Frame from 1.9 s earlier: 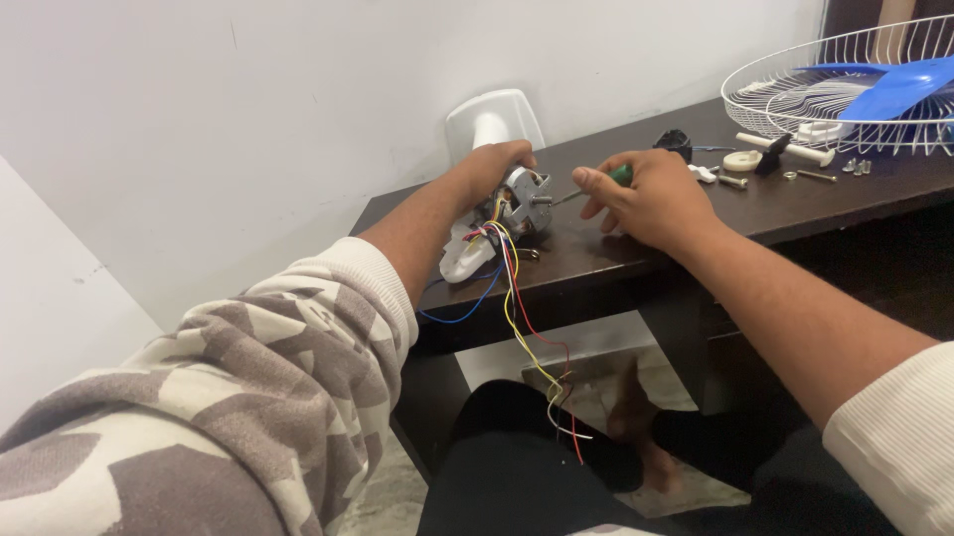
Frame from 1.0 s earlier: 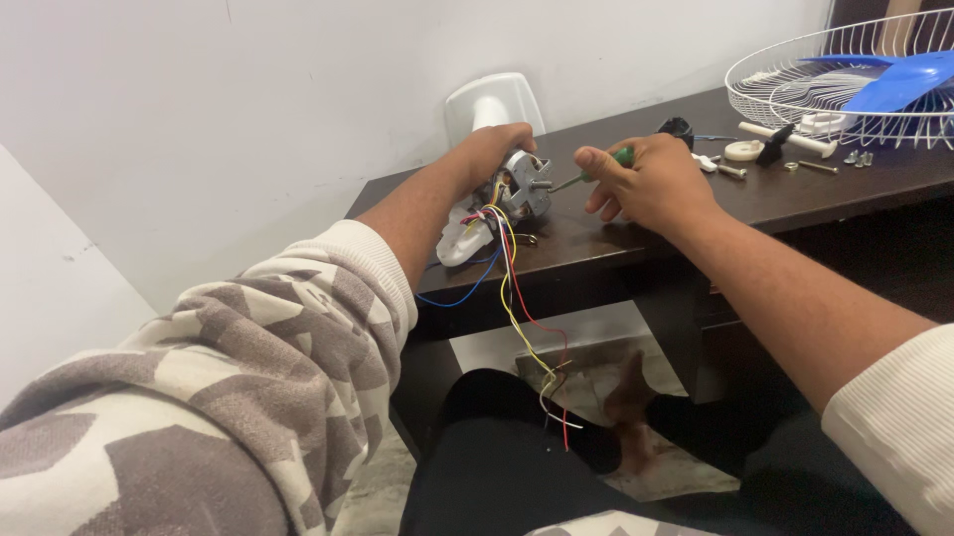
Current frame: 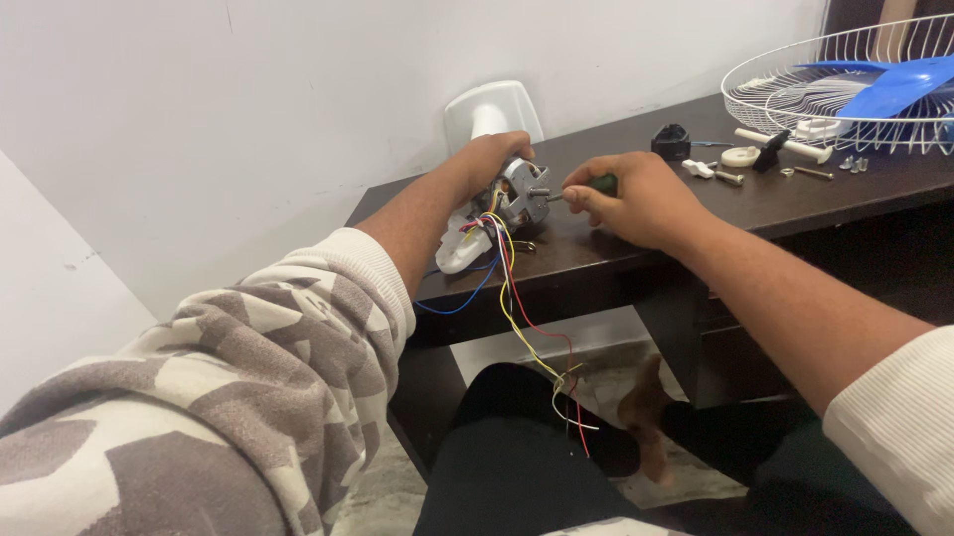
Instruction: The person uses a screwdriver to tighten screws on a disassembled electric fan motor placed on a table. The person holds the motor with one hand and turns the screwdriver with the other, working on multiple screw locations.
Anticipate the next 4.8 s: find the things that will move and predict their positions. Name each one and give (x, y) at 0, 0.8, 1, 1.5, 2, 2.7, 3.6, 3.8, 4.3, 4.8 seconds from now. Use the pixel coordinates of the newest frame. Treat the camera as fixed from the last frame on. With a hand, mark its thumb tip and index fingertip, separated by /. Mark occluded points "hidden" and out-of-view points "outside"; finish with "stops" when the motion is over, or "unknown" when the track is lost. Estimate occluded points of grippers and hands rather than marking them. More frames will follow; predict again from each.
right hand: (568, 193)/(572, 192) (573, 173)/(586, 188) (573, 173)/(586, 190) (574, 178)/(584, 189) (576, 183)/(586, 185) (574, 177)/(589, 179) (579, 182)/(594, 186) (578, 185)/(588, 185) (574, 202)/(590, 196) (577, 185)/(592, 180)

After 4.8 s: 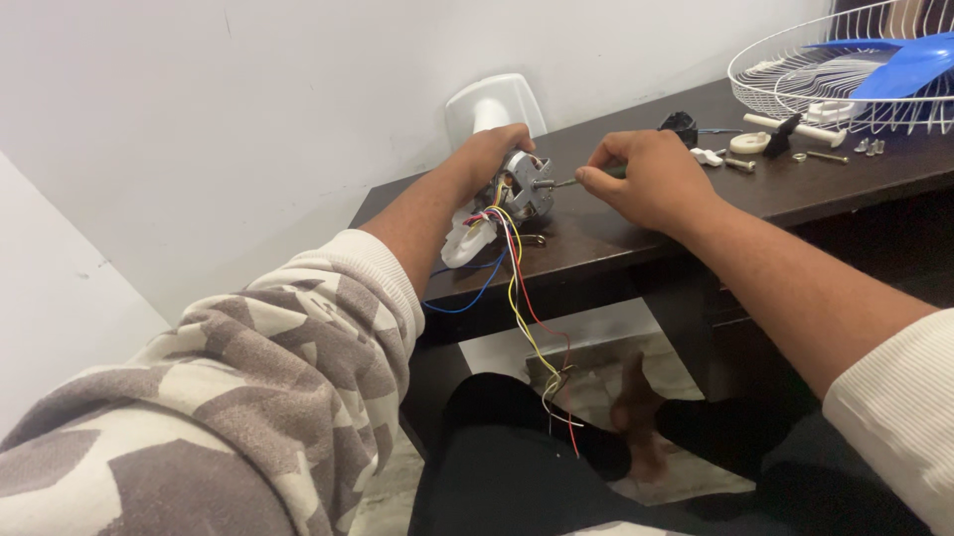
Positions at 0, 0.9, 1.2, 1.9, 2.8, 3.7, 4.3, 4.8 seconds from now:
right hand: (580, 176)/(595, 172) (579, 178)/(593, 174) (577, 179)/(591, 175) (577, 180)/(593, 173) (570, 184)/(586, 173) (579, 174)/(583, 173) (587, 176)/(588, 169) (569, 160)/(590, 171)

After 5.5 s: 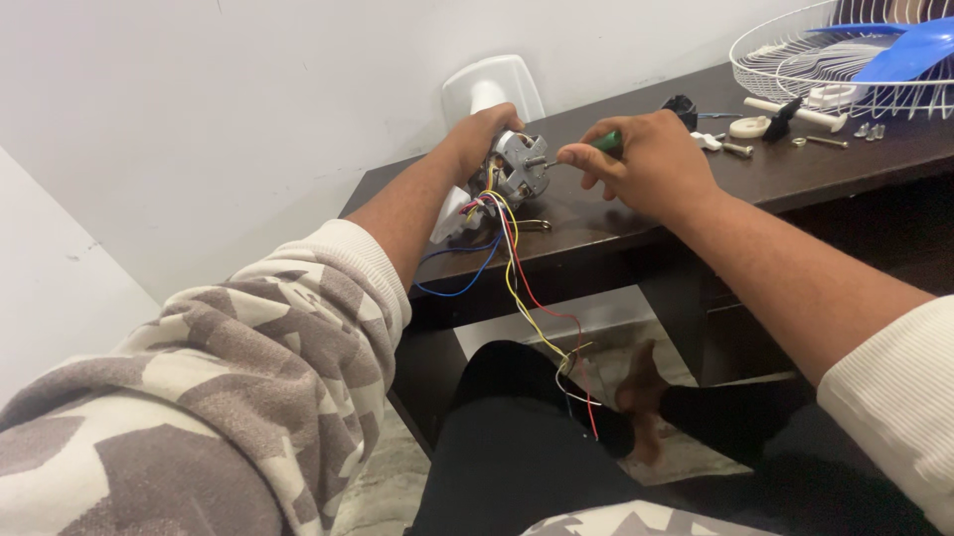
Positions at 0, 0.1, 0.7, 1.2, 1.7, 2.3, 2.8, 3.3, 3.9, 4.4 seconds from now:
right hand: (560, 156)/(581, 160) (564, 156)/(582, 161) (574, 150)/(592, 164) (580, 171)/(583, 155) (572, 169)/(583, 157) (571, 173)/(582, 164) (584, 164)/(583, 147) (580, 163)/(580, 146) (580, 148)/(585, 151) (583, 146)/(586, 148)

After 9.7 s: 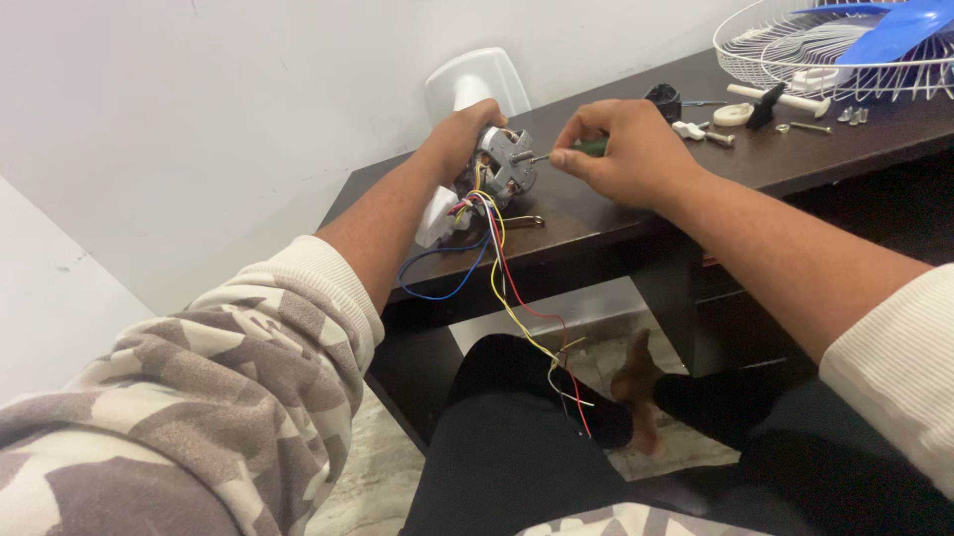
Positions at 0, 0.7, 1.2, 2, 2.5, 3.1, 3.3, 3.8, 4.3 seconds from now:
left hand: (492, 114)/(501, 132) (490, 119)/(501, 133) (494, 116)/(504, 133) (490, 115)/(501, 133) (490, 135)/(500, 128) (493, 121)/(502, 133) (494, 133)/(503, 126) (494, 143)/(502, 124) (490, 121)/(502, 131)

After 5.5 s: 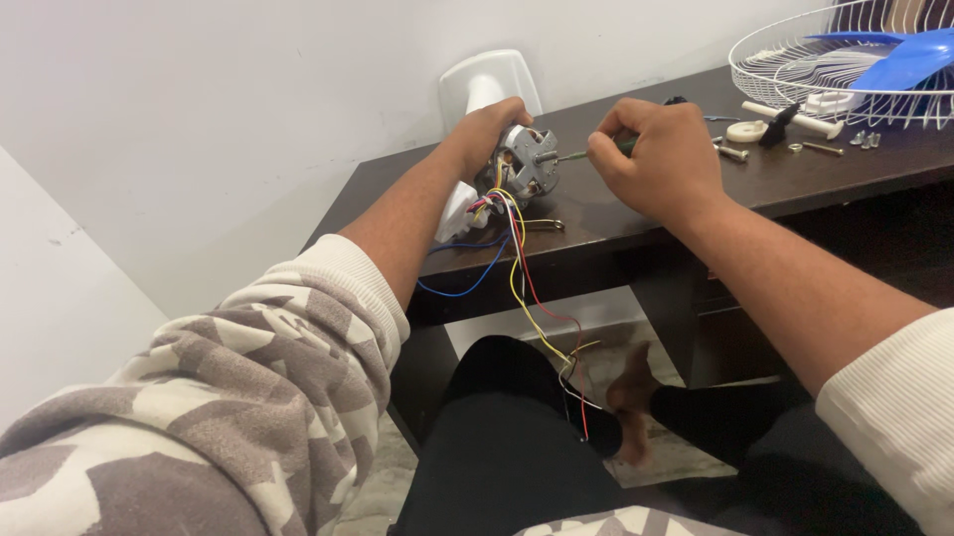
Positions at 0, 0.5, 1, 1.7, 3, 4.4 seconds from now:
left hand: (519, 112)/(526, 131) (520, 117)/(531, 132) (522, 135)/(530, 128) (512, 129)/(520, 133) (521, 116)/(529, 136) (520, 126)/(532, 128)
right hand: (597, 138)/(607, 137) (601, 122)/(612, 130) (594, 150)/(596, 150) (589, 154)/(593, 154) (596, 137)/(619, 147) (605, 178)/(595, 173)

